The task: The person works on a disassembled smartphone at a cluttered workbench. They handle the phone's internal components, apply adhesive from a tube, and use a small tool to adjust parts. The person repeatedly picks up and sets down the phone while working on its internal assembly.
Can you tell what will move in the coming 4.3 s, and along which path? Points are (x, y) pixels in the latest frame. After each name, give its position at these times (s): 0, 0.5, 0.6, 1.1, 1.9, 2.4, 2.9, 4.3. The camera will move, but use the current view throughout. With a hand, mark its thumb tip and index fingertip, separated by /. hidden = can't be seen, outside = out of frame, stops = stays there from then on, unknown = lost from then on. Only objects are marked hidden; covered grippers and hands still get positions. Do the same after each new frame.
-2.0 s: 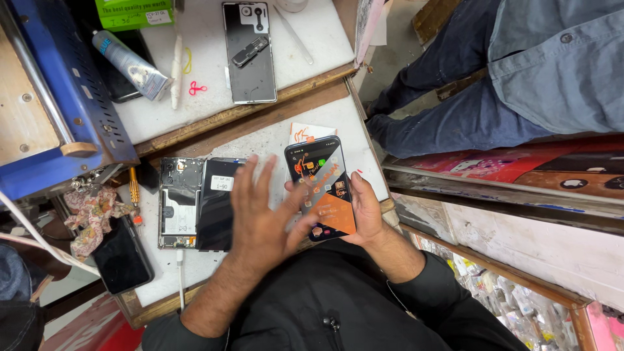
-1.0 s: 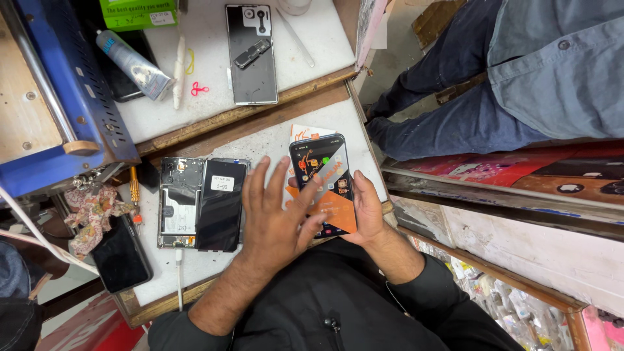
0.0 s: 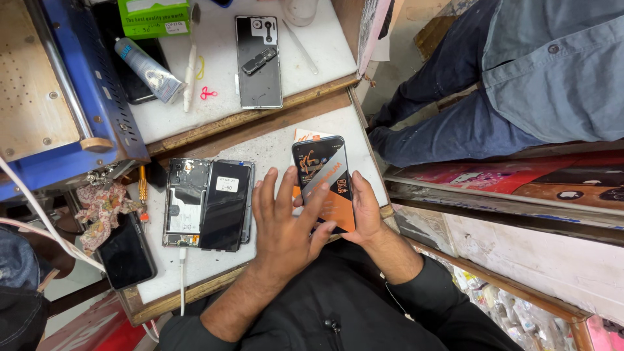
left hand: (334, 222)/(324, 187) (327, 208)/(306, 171) (336, 209)/(318, 173) (344, 221)/(334, 187) (342, 225)/(334, 189) (337, 217)/(326, 181) (349, 239)/(347, 209) (323, 240)/(320, 214)

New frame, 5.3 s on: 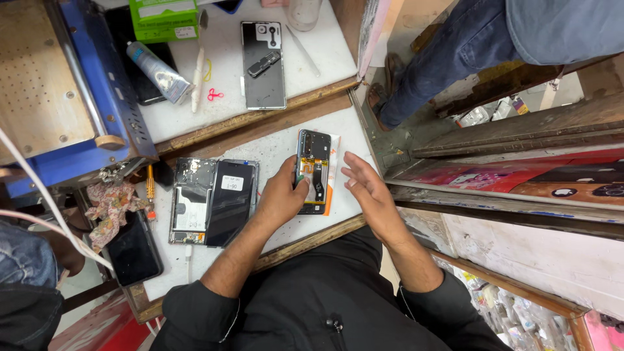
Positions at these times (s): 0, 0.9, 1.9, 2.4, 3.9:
adhesive tube: (159, 72) (159, 72) (244, 183) (294, 223) (246, 218)
left hand: (305, 181)/(295, 156) (320, 260)/(342, 212) (240, 215)/(230, 210) (278, 234)/(273, 225) (237, 229)/(235, 215)
right hand: (349, 183)/(345, 156) (346, 190)/(342, 163) (344, 197)/(337, 181) (334, 216)/(331, 212) (300, 198)/(291, 173)

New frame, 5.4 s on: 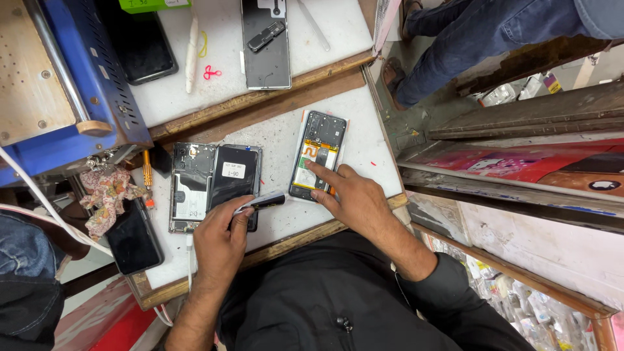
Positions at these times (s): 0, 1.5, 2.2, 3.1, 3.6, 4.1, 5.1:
adhesive tube: (260, 203) (263, 181) (269, 163) (273, 138) (275, 129) (279, 117) (304, 111)
left hand: (249, 209)/(247, 197) (253, 184)/(251, 175) (257, 163)/(255, 155) (263, 136)/(261, 131) (263, 127)/(261, 121) (267, 115)/(265, 110) (290, 107)/(287, 104)

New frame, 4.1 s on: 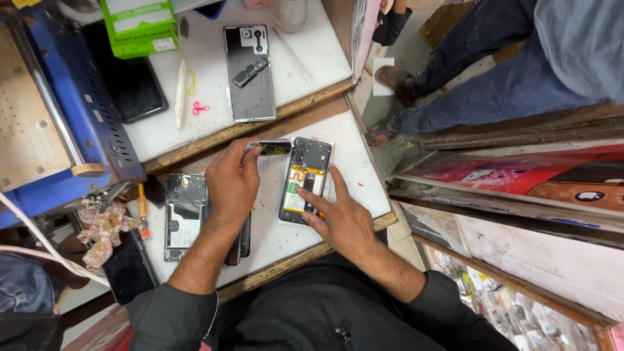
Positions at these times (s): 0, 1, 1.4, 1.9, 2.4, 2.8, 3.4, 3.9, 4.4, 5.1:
adhesive tube: (269, 147) (292, 141) (296, 140) (308, 142) (315, 146) (316, 155) (311, 168) (310, 179) (306, 196) (303, 215)
left hand: (258, 147)/(256, 142) (279, 138)/(277, 135) (284, 137)/(282, 135) (293, 138)/(291, 133) (303, 144)/(303, 141) (303, 153)/(303, 148) (297, 169)/(299, 160) (295, 179)/(300, 170) (288, 197)/(296, 188) (285, 217)/(292, 208)
right hand: (306, 220)/(302, 193) (306, 218)/(303, 192) (306, 218)/(304, 192) (306, 217)/(304, 190) (357, 185)/(349, 181) (369, 180)/(358, 175) (370, 180)/(359, 175) (363, 184)/(355, 173) (362, 187)/(354, 175) (358, 186)/(348, 179)

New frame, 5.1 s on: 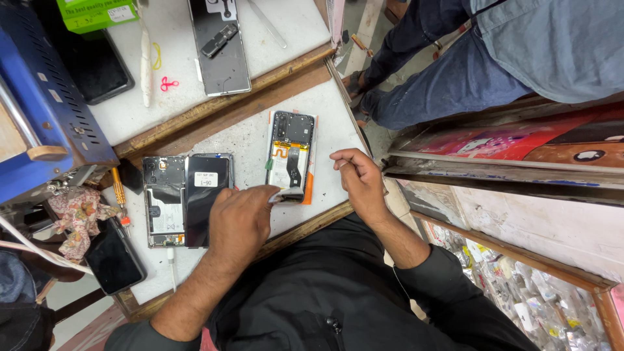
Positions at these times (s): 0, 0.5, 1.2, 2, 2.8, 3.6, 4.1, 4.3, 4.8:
adhesive tube: (286, 195) (277, 203) (259, 196) (298, 159) (279, 165) (231, 168) (293, 147) (286, 148) (279, 140)
small adhesive tube cap: hidden (323, 180) hidden hidden hidden hidden hidden (369, 161) (371, 151)
left hand: (267, 198)/(274, 188) (262, 207)/(264, 197) (244, 207)/(252, 196) (281, 173)/(289, 166) (260, 175)/(268, 172) (216, 187)/(224, 174) (277, 157)/(285, 151) (268, 161)/(277, 155) (263, 151)/(263, 137)
right hand: (343, 163)/(332, 158) (323, 182)/(315, 171) (311, 196)/(307, 190) (326, 191)/(327, 188) (405, 142)/(412, 142) (378, 141)/(381, 135) (371, 154)/(374, 138) (356, 155)/(357, 141) (356, 153)/(364, 129)

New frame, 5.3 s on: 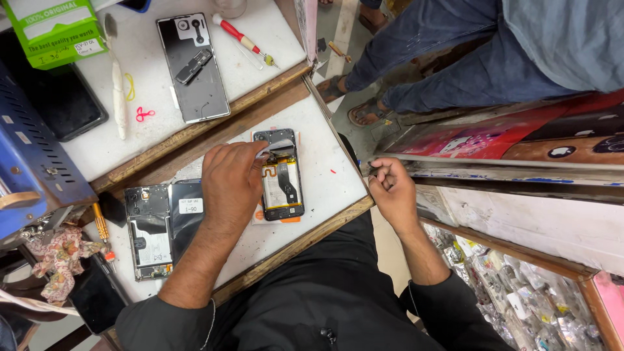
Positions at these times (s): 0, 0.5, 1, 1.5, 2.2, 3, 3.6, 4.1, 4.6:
adhesive tube: (277, 149) (277, 138) (270, 137) (263, 138) (252, 136) (236, 165) (233, 191) (234, 203) (238, 230)
small adhesive tube cap: (373, 173) (350, 186) hidden hidden (360, 165) hidden hidden hidden hidden
left hand: (262, 157)/(263, 145) (261, 143)/(260, 134) (255, 142)/(256, 131) (249, 140)/(248, 132) (239, 141)/(237, 131) (223, 172)/(220, 163) (222, 199)/(218, 189) (223, 209)/(219, 201) (228, 238)/(224, 228)
right hand: (370, 179)/(373, 166) (341, 184)/(336, 167) (313, 172)/(303, 151) (319, 169)/(311, 144) (343, 165)/(351, 156) (362, 175)/(360, 183) (379, 183)/(380, 187) (372, 200)/(365, 198) (370, 201)/(364, 197)

